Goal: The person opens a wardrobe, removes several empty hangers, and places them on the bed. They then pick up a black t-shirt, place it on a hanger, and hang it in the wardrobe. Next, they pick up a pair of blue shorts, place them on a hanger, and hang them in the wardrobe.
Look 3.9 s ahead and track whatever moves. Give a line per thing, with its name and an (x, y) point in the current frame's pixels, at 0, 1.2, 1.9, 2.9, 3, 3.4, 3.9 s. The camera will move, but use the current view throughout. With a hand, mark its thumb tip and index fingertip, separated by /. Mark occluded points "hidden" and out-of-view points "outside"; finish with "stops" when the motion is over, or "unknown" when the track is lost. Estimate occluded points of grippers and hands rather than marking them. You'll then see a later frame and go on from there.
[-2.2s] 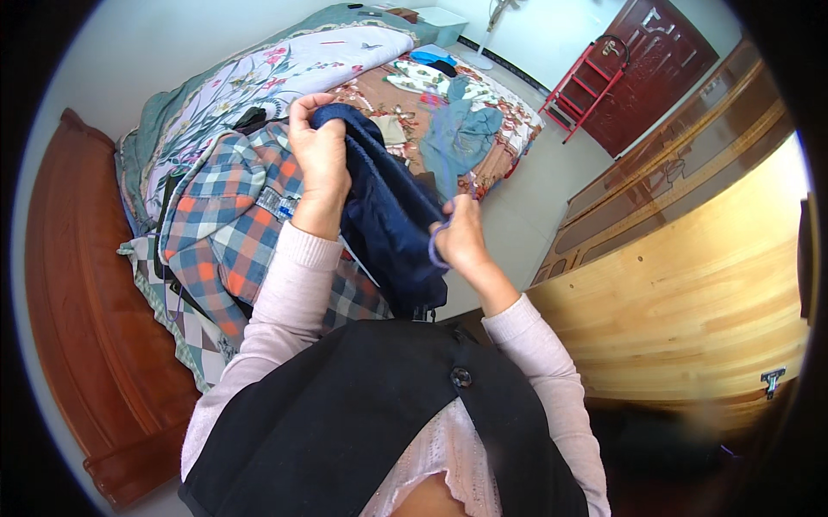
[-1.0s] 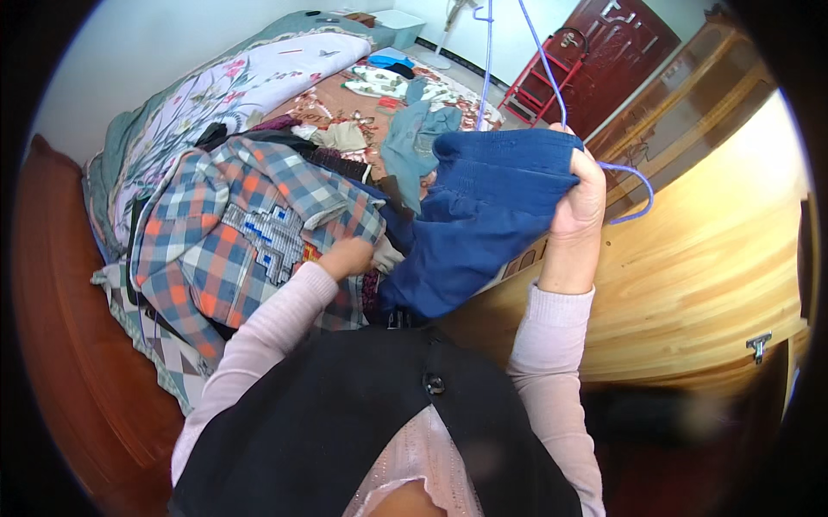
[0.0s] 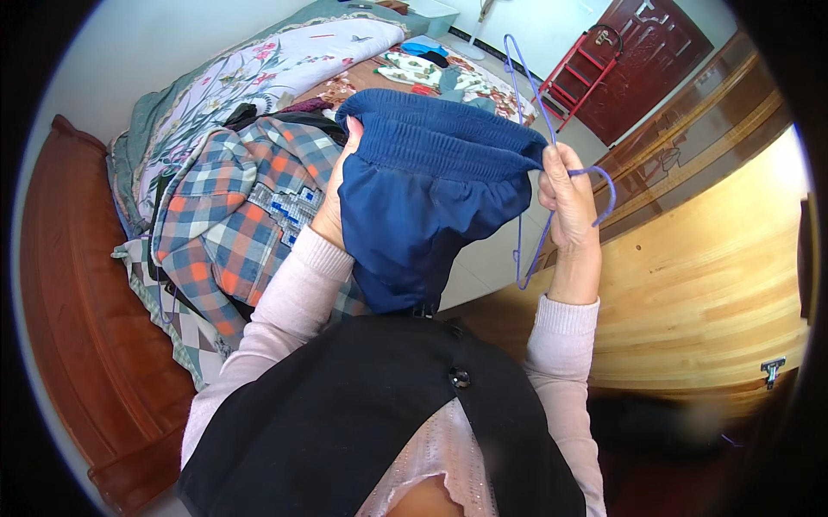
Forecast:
navy blue shorts: (420, 194) (372, 155) (410, 160) (446, 223) (443, 224) (439, 225) (437, 235)
left hand: (351, 116)/(416, 116) (264, 82)/(325, 59) (299, 82)/(375, 66) (411, 155)/(427, 167) (409, 149)/(426, 162) (408, 144)/(423, 164) (395, 152)/(425, 156)
right hand: (546, 147)/(540, 151) (389, 254)/(389, 244) (428, 222)/(432, 218) (443, 179)/(432, 164) (445, 179)/(435, 165) (450, 169)/(450, 168) (437, 117)/(448, 137)

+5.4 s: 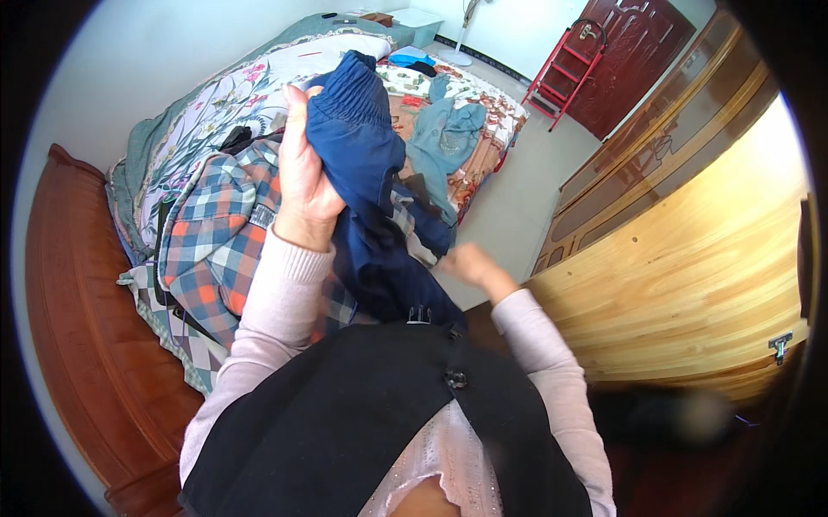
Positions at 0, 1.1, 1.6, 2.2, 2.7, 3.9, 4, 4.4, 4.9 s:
navy blue shorts: (366, 187) (410, 180) (460, 194) (437, 228) (411, 197) (417, 234) (416, 234) (413, 205) (453, 232)
left hand: (280, 96)/(338, 81) (280, 94)/(326, 83) (398, 138)/(391, 121) (426, 128)/(448, 127) (367, 90)/(429, 101) (379, 132)/(399, 163) (362, 132)/(397, 161) (339, 161)/(330, 172) (443, 223)/(443, 217)
right hand: (441, 243)/(445, 227) (528, 166)/(521, 154) (549, 139)/(540, 134) (667, 143)/(688, 119) (547, 152)/(540, 129) (392, 242)/(378, 215) (387, 257)/(372, 234) (507, 161)/(506, 152) (518, 136)/(509, 131)

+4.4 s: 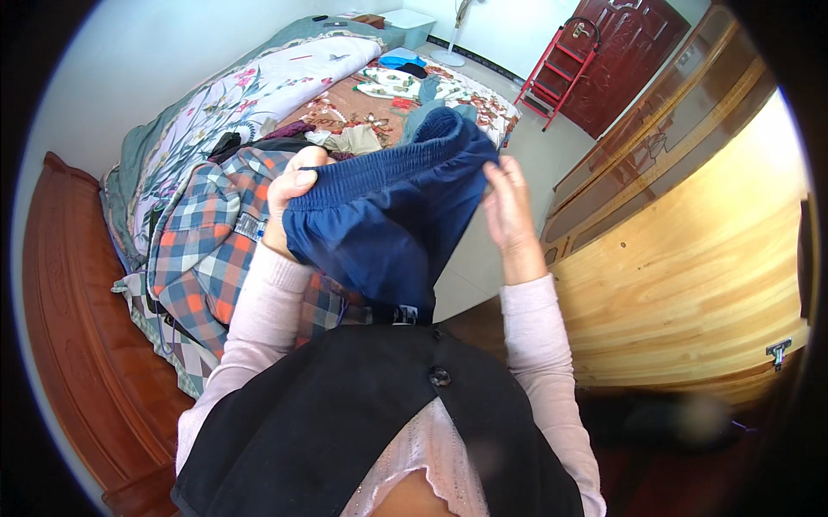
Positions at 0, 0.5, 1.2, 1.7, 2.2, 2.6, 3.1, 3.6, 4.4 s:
navy blue shorts: (388, 213) (430, 240) (373, 219) (356, 240) (418, 281) (436, 232) (425, 214) (397, 227) (362, 178)
left hand: (308, 172)/(302, 183) (418, 230)/(420, 224) (350, 124)/(376, 128) (303, 170)/(347, 156) (361, 332)/(356, 282) (378, 262)/(373, 253) (378, 146)/(404, 145) (385, 141)/(401, 142) (288, 83)/(303, 70)
right hand: (487, 163)/(487, 154) (497, 137)/(488, 132) (445, 258)/(445, 239) (433, 295)/(434, 280) (384, 252)/(369, 228) (497, 158)/(485, 161) (484, 189)/(490, 180) (426, 236)/(431, 202) (356, 319)/(356, 277)

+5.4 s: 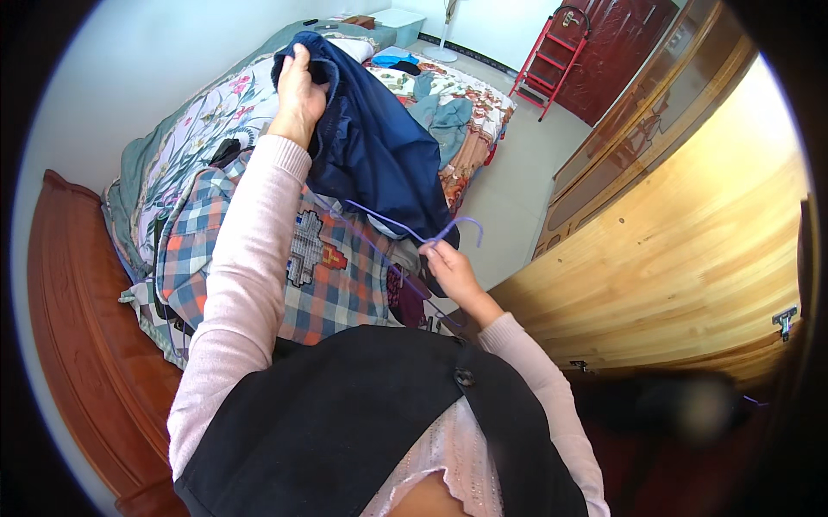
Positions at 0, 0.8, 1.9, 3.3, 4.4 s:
navy blue shorts: (369, 149) (461, 162) (459, 171) (427, 232) (445, 261)
purple clothes hanger: (411, 258) (502, 184) (549, 142) (514, 226) (502, 230)
left hand: (297, 42)/(304, 41) (472, 127)/(479, 124) (402, 74)/(415, 57) (409, 150)/(406, 147) (463, 196)/(462, 186)
right hand: (426, 250)/(419, 249) (444, 202)/(475, 190) (558, 128)/(555, 121) (520, 217)/(524, 215) (482, 188)/(495, 189)

